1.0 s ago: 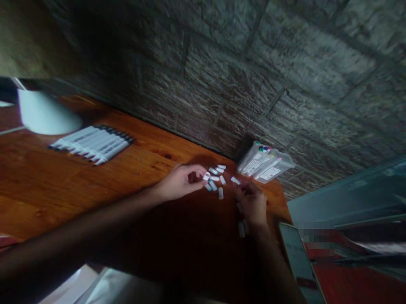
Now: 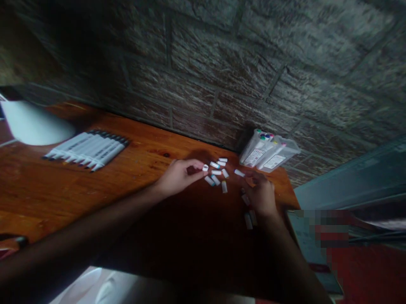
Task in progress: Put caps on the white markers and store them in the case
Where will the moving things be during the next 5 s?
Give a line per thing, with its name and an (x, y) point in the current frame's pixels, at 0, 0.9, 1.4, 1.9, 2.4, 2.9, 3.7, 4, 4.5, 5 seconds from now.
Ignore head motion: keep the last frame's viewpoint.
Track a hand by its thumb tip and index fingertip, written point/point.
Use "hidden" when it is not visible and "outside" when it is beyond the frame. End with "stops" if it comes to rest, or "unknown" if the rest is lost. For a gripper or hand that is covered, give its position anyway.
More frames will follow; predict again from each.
white marker cap: (239, 173) (228, 183) (222, 186) (226, 185) (242, 174) (232, 180) (220, 187) (219, 187) stops
white cap with orange end: (205, 168) (207, 176) (209, 179) (204, 173) (201, 173) (196, 173) hidden hidden hidden hidden
left hand: (206, 178)/(206, 174) (208, 182)/(209, 176) (211, 186)/(211, 179) (206, 178)/(205, 176) (202, 179)/(201, 176) (205, 178)/(200, 164) (217, 189)/(215, 186) (219, 193)/(217, 185) (218, 188)/(218, 189) (218, 188)/(218, 191)
right hand: (240, 182)/(240, 178) (229, 189)/(229, 180) (226, 192)/(225, 187) (229, 190)/(229, 184) (242, 181)/(245, 175) (235, 186)/(236, 181) (225, 193)/(222, 188) (224, 194)/(220, 189) stops

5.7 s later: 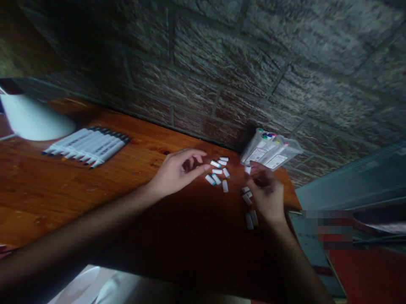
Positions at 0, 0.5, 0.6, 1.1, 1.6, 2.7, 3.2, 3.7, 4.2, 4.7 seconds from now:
white marker cap: (248, 170) (318, 176) (320, 189) hidden hidden hidden hidden hidden hidden hidden
white cap with orange end: hidden (198, 171) (198, 172) (211, 179) (212, 183) (241, 177) (237, 175) (239, 175) (240, 172) (237, 172)
white marker with dark tip: hidden hidden hidden hidden hidden (110, 154) (130, 148) (146, 143) (226, 167) (223, 180)
left hand: (210, 171)/(207, 160) (204, 176)/(200, 176) (203, 176)/(200, 177) (214, 186)/(213, 185) (216, 191)/(214, 189) (196, 158)/(195, 156) unknown
right hand: (245, 177)/(248, 166) (314, 167)/(306, 174) (310, 166)/(299, 173) (212, 189)/(213, 179) (216, 187)/(214, 182) (239, 180)/(239, 178) (237, 179)/(235, 177) (238, 178)/(237, 175) (238, 178)/(236, 175) (238, 178)/(234, 169)

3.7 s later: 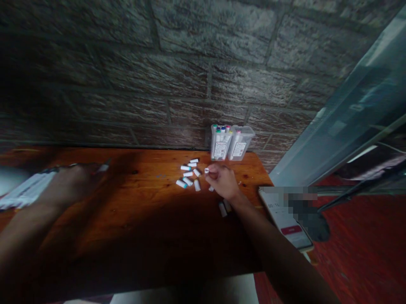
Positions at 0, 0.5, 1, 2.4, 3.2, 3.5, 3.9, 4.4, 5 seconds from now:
white cap with orange end: (207, 171) (201, 168) (195, 168) (191, 177) (204, 168) (205, 169) (201, 175) (205, 167) (192, 181)
white marker with dark tip: (100, 169) (152, 168) (155, 180) (168, 191) (171, 171) (165, 170) (153, 173) (149, 165) (150, 175)
left hand: (103, 173)/(101, 174) (172, 170)/(175, 165) (177, 176)/(184, 173) (185, 193)/(191, 190) (182, 187)/(179, 191) (189, 186)/(196, 191) (173, 171)/(183, 192) (169, 170)/(181, 167) (175, 179)/(184, 178)
right hand: (207, 173)/(205, 171) (200, 174)/(199, 171) (196, 174)/(193, 167) (196, 177)/(194, 168) (195, 174)/(198, 168) (197, 171)/(202, 167) (195, 175)/(197, 171) (206, 163)/(203, 167) (193, 180)/(191, 184)

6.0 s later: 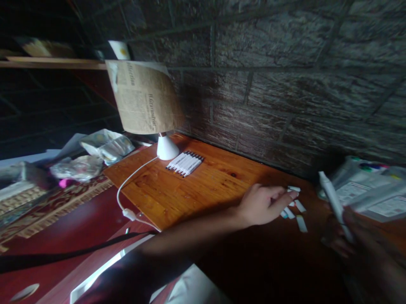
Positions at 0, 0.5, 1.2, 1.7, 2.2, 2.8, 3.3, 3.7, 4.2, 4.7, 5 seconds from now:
white marker with dark tip: (297, 202) (299, 202) (296, 212) (281, 223) (313, 206) (298, 203) (273, 218) (285, 226) stops
white marker with yellow tip: hidden hidden (178, 162) (216, 158) (269, 181) (263, 179) (266, 182) (278, 193) (329, 219) (394, 209) outside
left hand: (297, 197)/(287, 208) (266, 179)/(261, 180) (186, 163)/(185, 159) (216, 157)/(214, 162) (272, 190)/(268, 187) (266, 189)/(264, 184) (269, 192)/(266, 187) (279, 205)/(280, 200) (326, 228)/(324, 226) (307, 225)/(315, 229) (300, 215)/(309, 215)

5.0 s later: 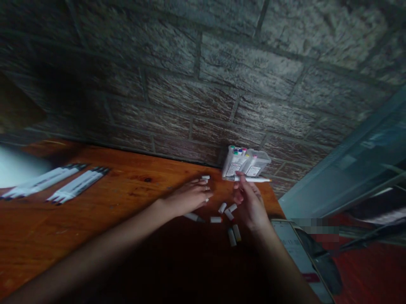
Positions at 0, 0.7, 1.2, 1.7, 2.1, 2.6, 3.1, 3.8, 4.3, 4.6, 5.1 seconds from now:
white marker with yellow tip: (247, 179) (238, 185) (240, 193) (241, 199) (222, 218) (233, 203) (177, 156) (198, 191) (186, 172) (190, 180) (192, 186)
white cap with yellow end: hidden (212, 189) (217, 200) (216, 203) (191, 219) (208, 203) hidden hidden hidden hidden hidden
white cap with yellow end: (197, 191) (197, 191) (197, 191) (197, 191) (197, 191) (197, 191) (197, 191) (197, 191) (197, 191) (200, 193) (222, 183)
left hand: (206, 202)/(212, 199) (208, 195)/(214, 188) (215, 209)/(217, 203) (218, 208)/(217, 209) (191, 174)/(211, 185) (219, 200)/(219, 209) (178, 166)/(178, 170) (195, 195)/(198, 194) (186, 179)/(188, 172) (190, 185)/(191, 181) (193, 191)/(195, 185)
right hand: (242, 177)/(237, 177) (228, 185)/(226, 186) (226, 187)/(228, 204) (242, 184)/(240, 201) (218, 202)/(214, 213) (228, 187)/(223, 202) (220, 193)/(220, 192) (227, 200)/(226, 200) (206, 203)/(201, 193) (201, 200)/(198, 195) (229, 182)/(225, 182)

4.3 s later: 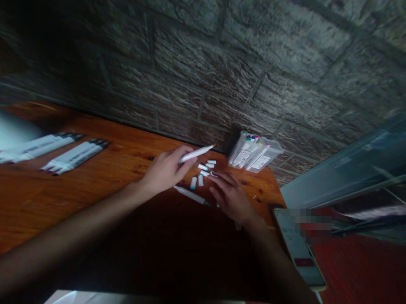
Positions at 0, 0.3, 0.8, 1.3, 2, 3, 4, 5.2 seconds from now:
white marker with yellow tip: (195, 154) (198, 163) (200, 169) (205, 183) (215, 182) (211, 175) (286, 119) (247, 127)
white cap with yellow end: hidden hidden hidden hidden hidden (189, 159) (310, 108) (246, 114)
white cap with yellow end: (205, 173) (206, 177) (233, 169) (225, 186) (235, 182) (231, 192) (265, 131) hidden
left hand: (195, 162)/(196, 154) (199, 168)/(199, 164) (201, 174)/(203, 169) (206, 190)/(211, 184) (215, 191)/(219, 181) (203, 161)/(200, 164) (199, 161)/(207, 167) (197, 162)/(199, 167)
right hand: (213, 187)/(208, 177) (207, 184)/(204, 179) (241, 169)/(235, 169) (230, 176)/(221, 182) unknown

